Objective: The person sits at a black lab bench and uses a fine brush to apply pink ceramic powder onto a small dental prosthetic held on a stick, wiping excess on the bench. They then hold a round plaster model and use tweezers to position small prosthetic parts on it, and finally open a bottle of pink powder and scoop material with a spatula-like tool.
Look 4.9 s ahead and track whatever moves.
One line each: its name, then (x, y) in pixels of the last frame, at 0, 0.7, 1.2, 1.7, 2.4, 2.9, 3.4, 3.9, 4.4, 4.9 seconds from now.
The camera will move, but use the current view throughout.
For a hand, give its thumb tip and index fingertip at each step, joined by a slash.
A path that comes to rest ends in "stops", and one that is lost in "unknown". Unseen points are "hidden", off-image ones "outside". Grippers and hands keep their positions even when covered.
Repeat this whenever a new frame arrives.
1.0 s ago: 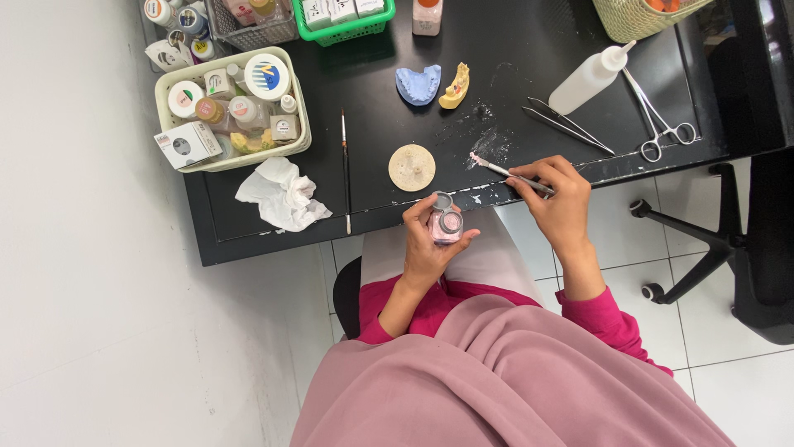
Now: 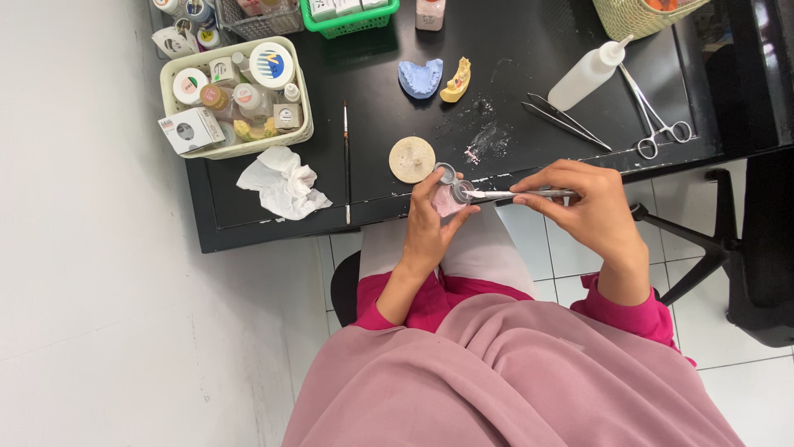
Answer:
small bottle of pink powder with grey flip lid: (450, 197) (454, 200) (426, 198) (417, 188) (423, 205) (445, 220) (431, 203) (444, 198) (434, 200) (423, 201)
slim metal spatula tool: (519, 194) (518, 194) (542, 154) (530, 148) (507, 139) (510, 149) (510, 159) (506, 169) (507, 168) (510, 176)
round beige plaster disc: (412, 159) (412, 159) (409, 153) (411, 145) stops
left hand: (478, 210)/(439, 172) (480, 213)/(441, 173) (454, 205)/(401, 170) (446, 195)/(392, 158) (453, 215)/(396, 177) (474, 233)/(423, 186) (463, 210)/(412, 169) (475, 206)/(429, 159) (465, 206)/(417, 163) (453, 207)/(403, 167)
right hand: (517, 200)/(517, 182) (519, 199)/(520, 187) (548, 156)/(560, 153) (530, 150)/(529, 138) (513, 138)/(506, 130) (518, 148)/(508, 141) (517, 155)/(510, 150) (515, 170)/(506, 160) (524, 172)/(513, 158) (520, 179)/(512, 169)

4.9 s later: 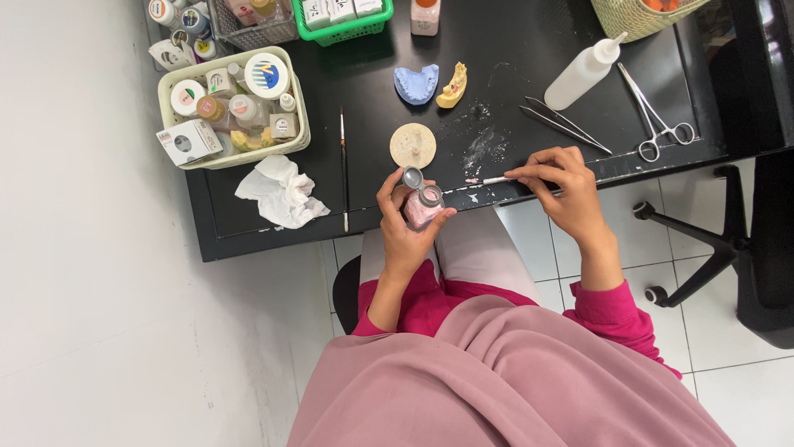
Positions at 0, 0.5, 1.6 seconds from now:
slim metal spatula tool: (511, 178) (513, 168) (526, 158)
right hand: (521, 180)/(513, 171) (524, 168)/(514, 159) (535, 163)/(530, 151)

